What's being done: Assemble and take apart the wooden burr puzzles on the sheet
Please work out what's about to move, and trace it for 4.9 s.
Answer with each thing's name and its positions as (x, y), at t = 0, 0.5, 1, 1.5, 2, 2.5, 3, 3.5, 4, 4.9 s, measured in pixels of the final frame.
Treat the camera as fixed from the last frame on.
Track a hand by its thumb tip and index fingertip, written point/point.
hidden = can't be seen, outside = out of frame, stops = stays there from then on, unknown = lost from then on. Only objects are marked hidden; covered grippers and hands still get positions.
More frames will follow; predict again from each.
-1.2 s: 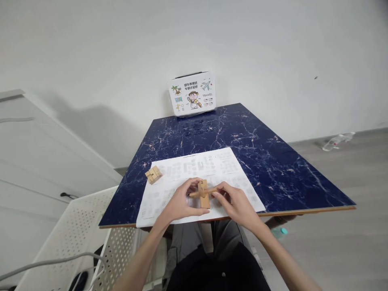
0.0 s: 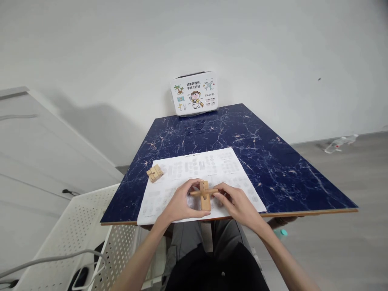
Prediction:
flat slotted wooden plank: (204, 188) (203, 186) (205, 191) (208, 190) (206, 193) (208, 198) (194, 174) (168, 167) stops
flat slotted wooden plank: (206, 201) (205, 201) (207, 201) (209, 198) (208, 196) (206, 187) (206, 194) (207, 193) (209, 191) (189, 189)
flat notched wooden plank: (205, 192) (205, 194) (211, 194) (214, 190) (212, 193) (211, 191) (210, 194) (209, 193) (211, 190) (216, 183)
left hand: (208, 213)/(205, 183) (209, 212)/(205, 182) (216, 216)/(212, 180) (215, 208)/(218, 176) (215, 210)/(214, 177) (215, 210)/(204, 173) (199, 182)/(194, 161) (175, 173)/(167, 155) (214, 220)/(210, 174) (192, 200)/(194, 175)
right hand: (216, 193)/(213, 197) (215, 196)/(210, 197) (214, 198)/(209, 199) (217, 194)/(214, 187) (219, 190)/(217, 194) (219, 191)/(216, 194) (218, 193)/(215, 194) (218, 191)/(214, 193) (218, 189)/(215, 191) (226, 183)/(224, 188)

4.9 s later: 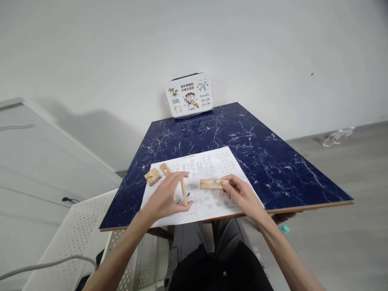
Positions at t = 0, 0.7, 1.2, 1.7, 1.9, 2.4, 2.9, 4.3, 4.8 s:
flat slotted wooden plank: (184, 192) (168, 170) stops
flat notched wooden plank: (212, 184) (209, 187) (209, 187) (212, 189) (191, 172) (171, 164) (167, 169) stops
left hand: (189, 202)/(190, 177) (177, 172)/(169, 163) (178, 173)/(170, 159) (212, 192)/(212, 193) (189, 174)/(190, 178) (169, 160)/(173, 162) (166, 165)/(174, 165) (147, 194)/(150, 193) (147, 194)/(150, 194)

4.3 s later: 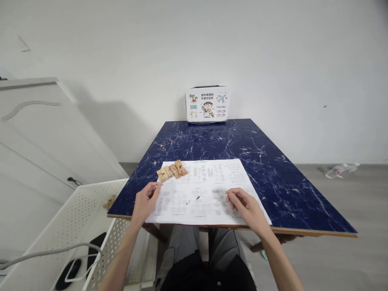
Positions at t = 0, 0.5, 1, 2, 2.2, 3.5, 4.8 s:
notched pale wooden block: (161, 176) (161, 176) (161, 176) (157, 175) (172, 185) (206, 197) (206, 196)
notched pale wooden block: (165, 174) (165, 174) (165, 174) (161, 174) (176, 185) (216, 197) (216, 196)
notched pale wooden block: (169, 172) (169, 172) (169, 172) (165, 173) (180, 185) (222, 196) (223, 193)
left hand: (161, 187)/(161, 187) (161, 187)/(161, 187) (161, 186)/(161, 184) (169, 179)/(162, 169) (185, 192)/(179, 177) (214, 210)/(209, 189) (211, 209)/(207, 187)

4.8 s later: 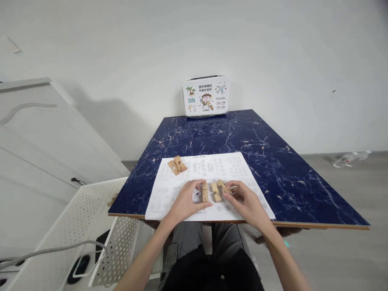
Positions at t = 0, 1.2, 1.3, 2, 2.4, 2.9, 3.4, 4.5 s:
notched pale wooden block: (215, 192) (207, 193) (208, 193) (202, 189) (203, 190) (203, 187) (201, 185) (200, 182)
left hand: (211, 205)/(206, 182) (209, 202)/(202, 178) (209, 201)/(202, 178) (208, 202)/(202, 179) (210, 204)/(202, 180) (210, 205)/(201, 177) (209, 201)/(199, 177) (207, 197)/(197, 175)
right hand: (225, 193)/(227, 187) (220, 200)/(214, 194) (220, 200)/(214, 193) (209, 193)/(209, 189) (211, 191)/(209, 188) (214, 190)/(208, 185) (216, 192)/(214, 182) (228, 190)/(225, 184)

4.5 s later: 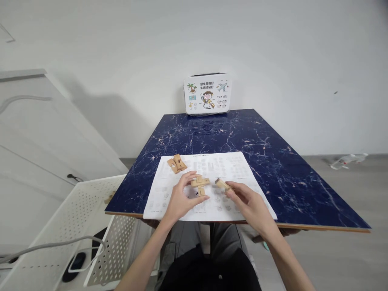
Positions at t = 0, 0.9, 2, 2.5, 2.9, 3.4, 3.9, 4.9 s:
notched pale wooden block: (223, 186) (206, 188) stops
right hand: (229, 191)/(226, 184) (210, 195)/(211, 185) (211, 196)/(204, 178) stops

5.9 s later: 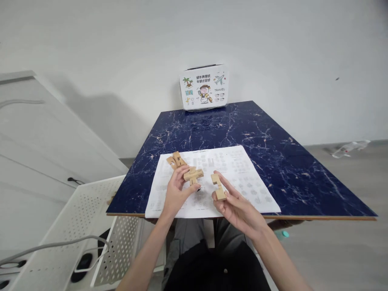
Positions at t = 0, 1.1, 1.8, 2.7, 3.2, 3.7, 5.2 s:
flat slotted wooden plank: (173, 162) (173, 162) (173, 162) (173, 162) (173, 162) (175, 165) (197, 194)
flat slotted wooden plank: (182, 162) (182, 162) (182, 162) (182, 162) (182, 162) (182, 162) (213, 187)
flat notched wooden plank: (177, 158) (177, 158) (177, 158) (177, 158) (177, 158) (177, 159) (197, 187)
notched pale wooden block: (194, 179) (197, 181) (204, 191) (202, 189) (203, 189) (241, 153) (238, 153)
notched pale wooden block: (193, 175) (195, 177) (202, 184) (199, 182) (200, 187) (241, 154) (237, 152)
notched pale wooden block: (218, 187) (205, 183) (207, 188) (204, 184) (203, 186) (243, 152) (240, 150)
left hand: (200, 185)/(190, 169) (204, 191)/(194, 171) (211, 207)/(202, 176) (209, 205)/(199, 175) (210, 206)/(199, 173) (186, 173)/(176, 157) (203, 203)/(192, 173)
right hand: (224, 191)/(215, 174) (206, 191)/(210, 186) (209, 197)/(203, 173) (212, 188)/(209, 184) (210, 185)/(209, 200) (243, 160)/(243, 170) (227, 187)/(226, 187)

